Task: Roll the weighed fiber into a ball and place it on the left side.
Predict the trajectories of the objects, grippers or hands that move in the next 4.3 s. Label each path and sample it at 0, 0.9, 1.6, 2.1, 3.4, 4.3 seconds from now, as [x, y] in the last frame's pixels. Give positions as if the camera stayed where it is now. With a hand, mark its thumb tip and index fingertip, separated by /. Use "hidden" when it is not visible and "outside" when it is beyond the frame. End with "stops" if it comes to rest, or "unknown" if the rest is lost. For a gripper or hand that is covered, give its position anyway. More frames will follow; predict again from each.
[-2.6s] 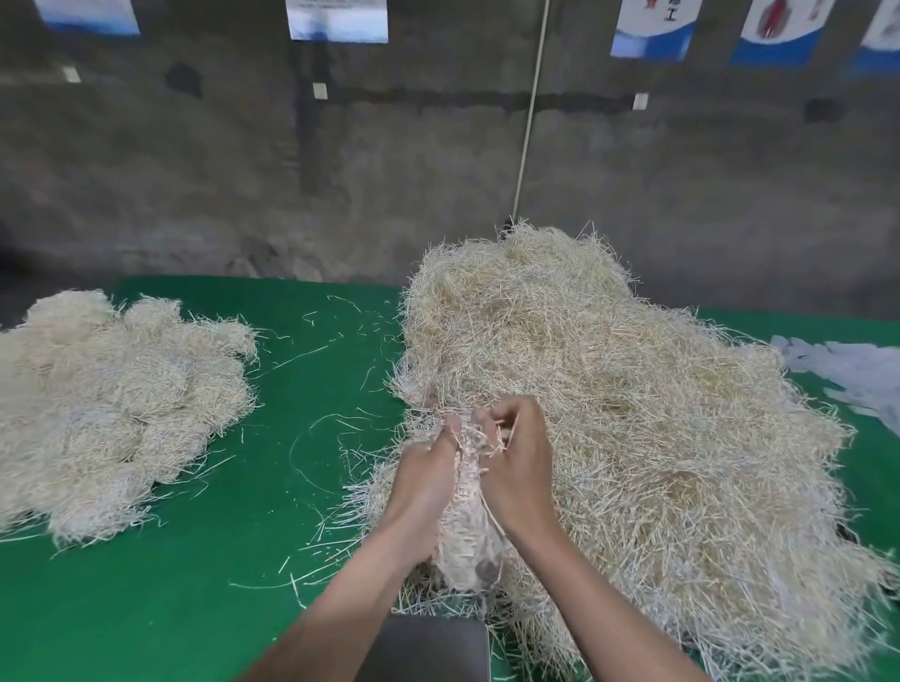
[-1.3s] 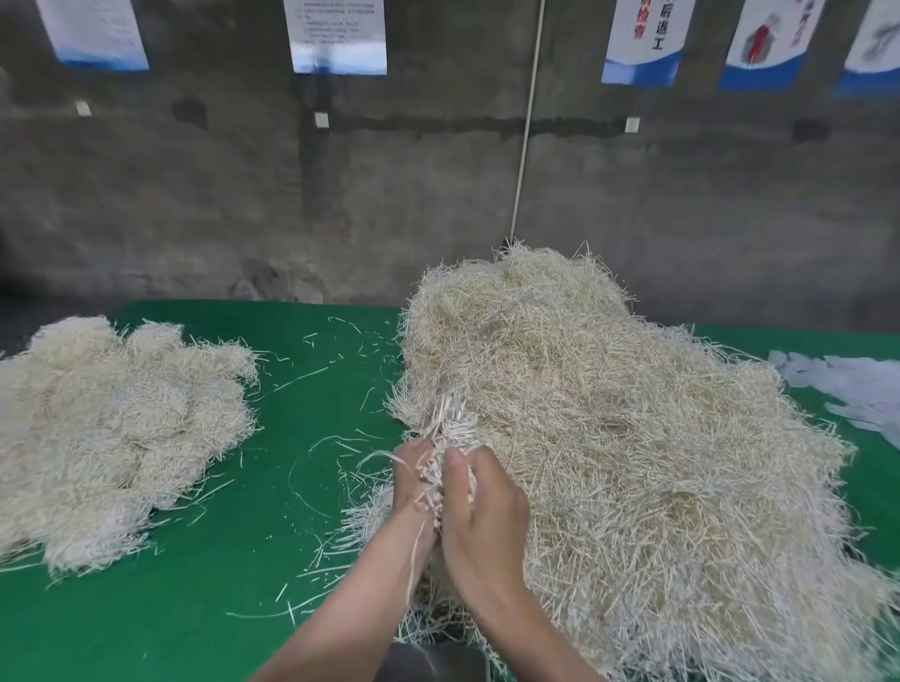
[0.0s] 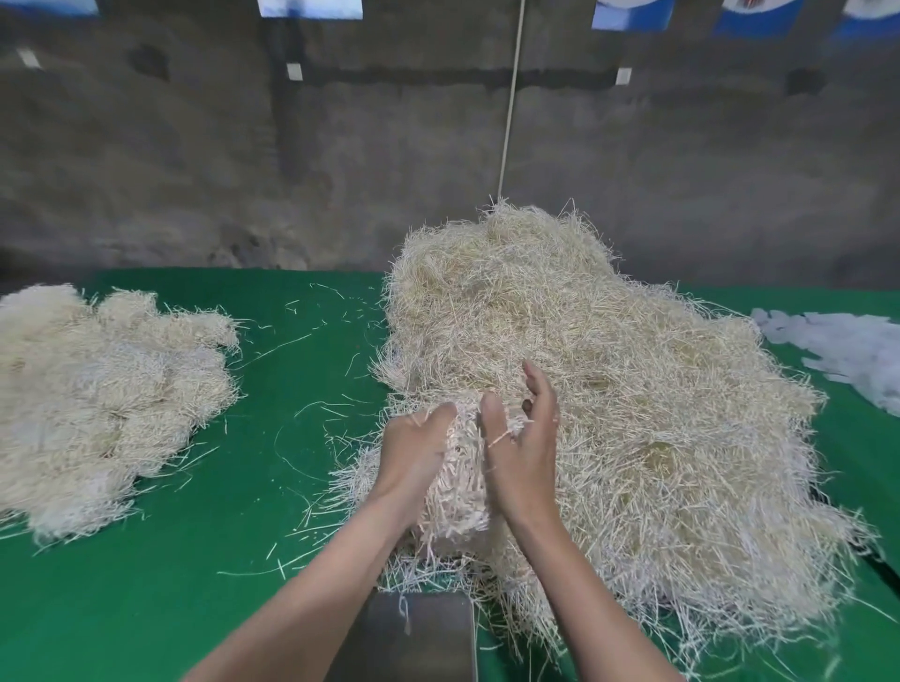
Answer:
pale shredded fiber ball: [458, 471] [461, 484] [463, 440] [452, 426] [458, 447] [510, 465]
left hand: [459, 402]/[460, 416] [445, 442]/[458, 449] [431, 399]/[461, 427] [392, 397]/[425, 424] [455, 387]/[464, 402] [489, 435]/[513, 444]
right hand: [482, 389]/[507, 357] [451, 426]/[482, 398] [445, 442]/[463, 407] [487, 487]/[497, 451] [469, 416]/[460, 453] [501, 435]/[511, 464]

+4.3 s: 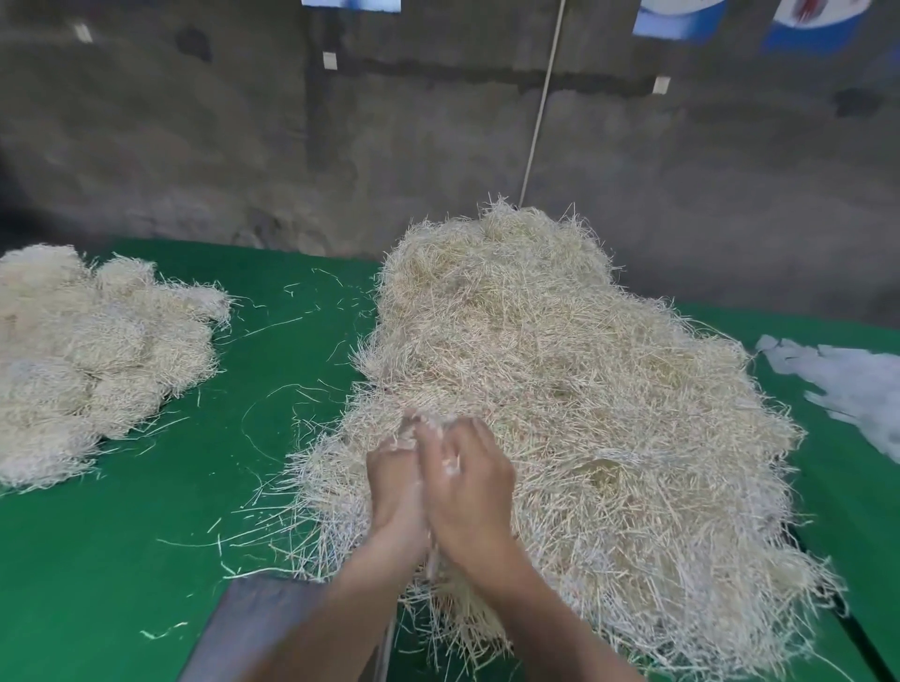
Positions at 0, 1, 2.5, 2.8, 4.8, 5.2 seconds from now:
pale shredded fiber ball: [429, 464] [419, 446] [410, 432] [380, 452] outside hidden
left hand: [420, 432]/[443, 443] [414, 402]/[411, 391] [325, 371]/[367, 394] [351, 447]/[320, 428] unknown
right hand: [411, 431]/[423, 463] [371, 402]/[391, 360] [419, 376]/[396, 405] [328, 420]/[358, 414] unknown

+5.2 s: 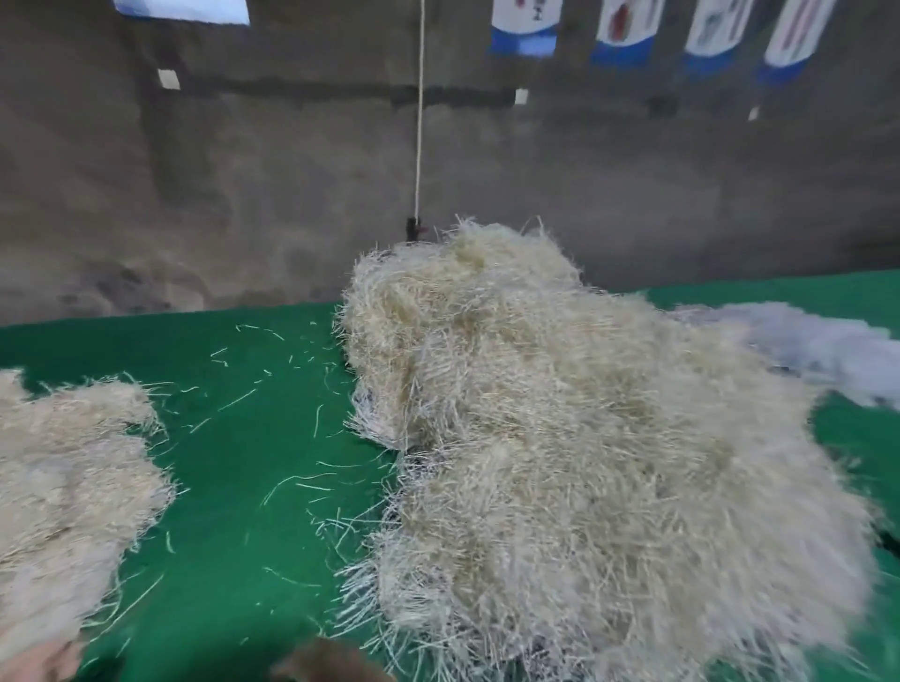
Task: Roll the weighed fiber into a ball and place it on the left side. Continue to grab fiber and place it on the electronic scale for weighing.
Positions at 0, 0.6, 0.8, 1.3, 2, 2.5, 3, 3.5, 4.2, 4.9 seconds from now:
pale shredded fiber clump: hidden hidden hidden [695, 375] [664, 380] [637, 388] [687, 396] [625, 404] [653, 377] [608, 353]

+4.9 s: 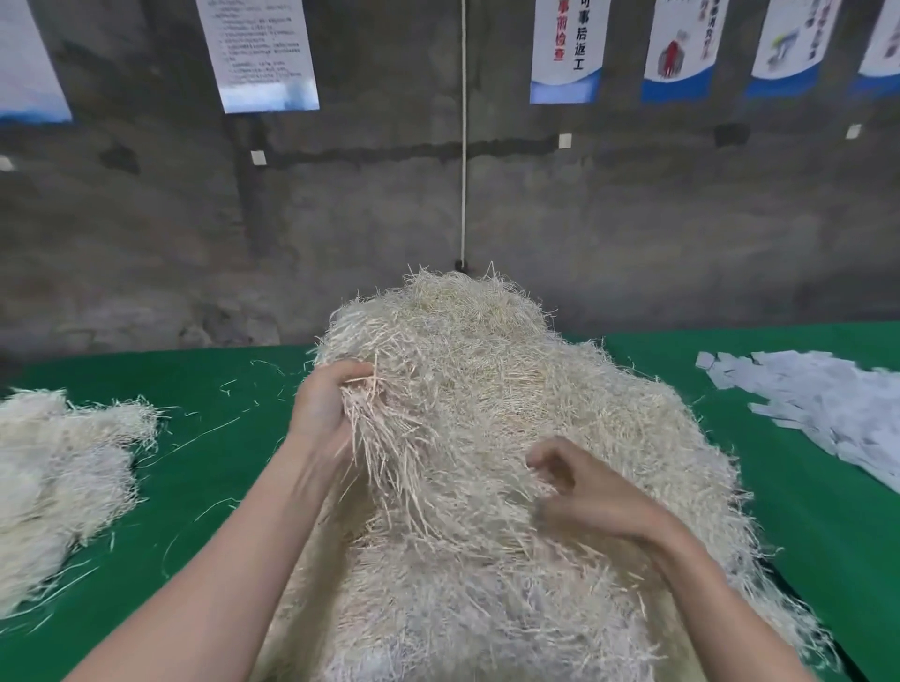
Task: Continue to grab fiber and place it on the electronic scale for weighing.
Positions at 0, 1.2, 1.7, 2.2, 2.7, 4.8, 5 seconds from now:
pale shredded fiber clump: [387, 408] [406, 410] [435, 416] [392, 380] [358, 308] hidden [221, 590]
left hand: [375, 372]/[375, 361] [407, 425]/[391, 425] [444, 387]/[459, 400] [379, 345]/[379, 350] [363, 292]/[373, 290] unknown
right hand: [520, 517]/[516, 458] [518, 540]/[537, 490] [451, 459]/[443, 447] [491, 486]/[513, 426] [492, 538]/[488, 532] unknown

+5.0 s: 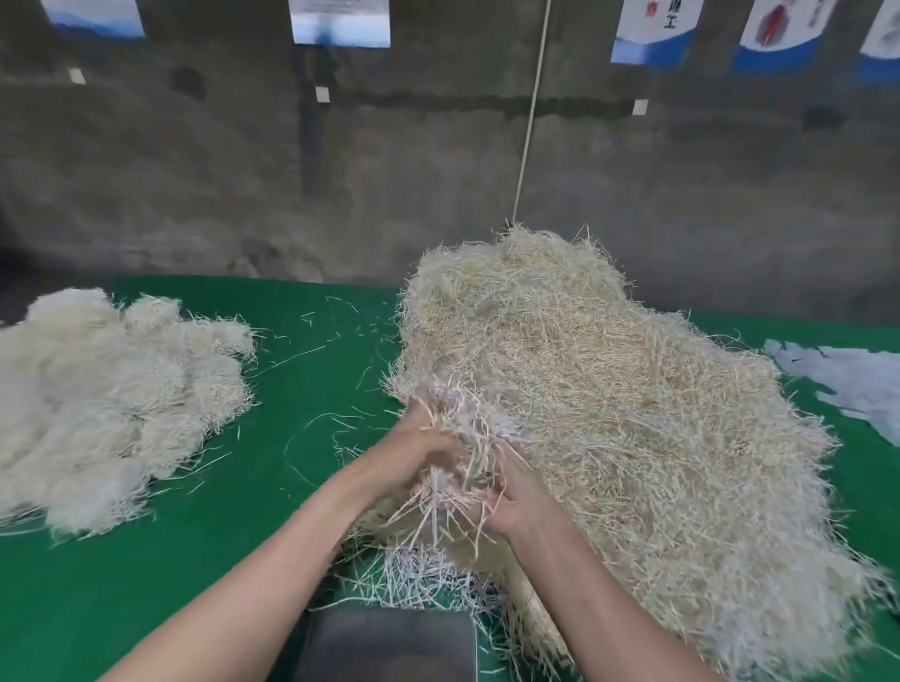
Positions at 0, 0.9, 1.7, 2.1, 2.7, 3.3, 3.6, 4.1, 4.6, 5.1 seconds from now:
pale shredded fiber clump: [461, 453] [400, 427] outside outside outside outside outside outside outside hidden
left hand: [465, 432]/[432, 393] [395, 457]/[419, 464] [326, 598]/[348, 561] [356, 666]/[360, 662] [351, 647]/[363, 643] [319, 567]/[334, 560] [332, 552]/[345, 553] [509, 504]/[517, 500] [630, 475]/[642, 475] [740, 488]/[678, 416]
right hand: [455, 445]/[443, 452] [388, 441]/[384, 444] [429, 660]/[409, 637] [461, 659]/[434, 611] [465, 511]/[451, 540] [443, 540]/[438, 550] [444, 545]/[438, 556] [576, 529]/[569, 510] [777, 619]/[701, 492] [698, 428]/[693, 398]

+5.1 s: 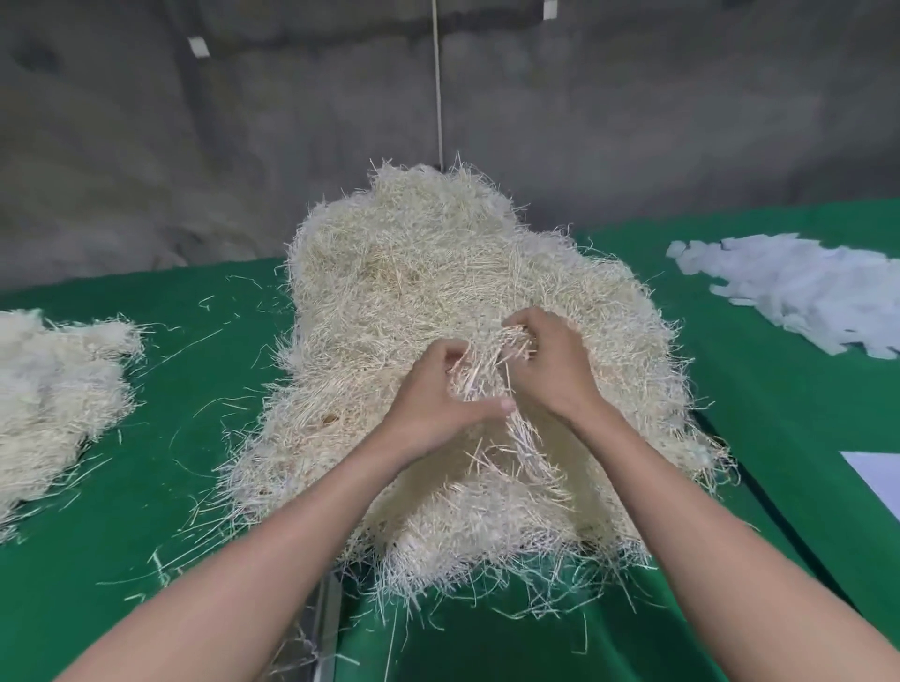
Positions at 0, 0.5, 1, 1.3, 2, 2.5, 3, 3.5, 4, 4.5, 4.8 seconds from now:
small tuft of pale fiber: [489, 368] [453, 296] [405, 270] [366, 275] [378, 255] [401, 256] [352, 221] [413, 296] [349, 249] [381, 279] [360, 229]
left hand: [518, 406]/[477, 344] [459, 246]/[452, 251] [388, 225]/[367, 234] [346, 217]/[342, 226] [364, 217]/[361, 201] [396, 214]/[397, 200] [359, 188]/[366, 202] [397, 328]/[383, 329] [355, 220]/[367, 222] [381, 249]/[384, 252] [355, 195]/[367, 191]
right hand: [504, 352]/[499, 321] [435, 324]/[451, 303] [493, 370]/[492, 323] [519, 382]/[533, 363] [445, 348]/[452, 305] [413, 301]/[412, 270] [430, 309]/[440, 237] [426, 321]/[432, 280] [480, 371]/[485, 330] [470, 375]/[484, 338] [481, 398]/[488, 363]

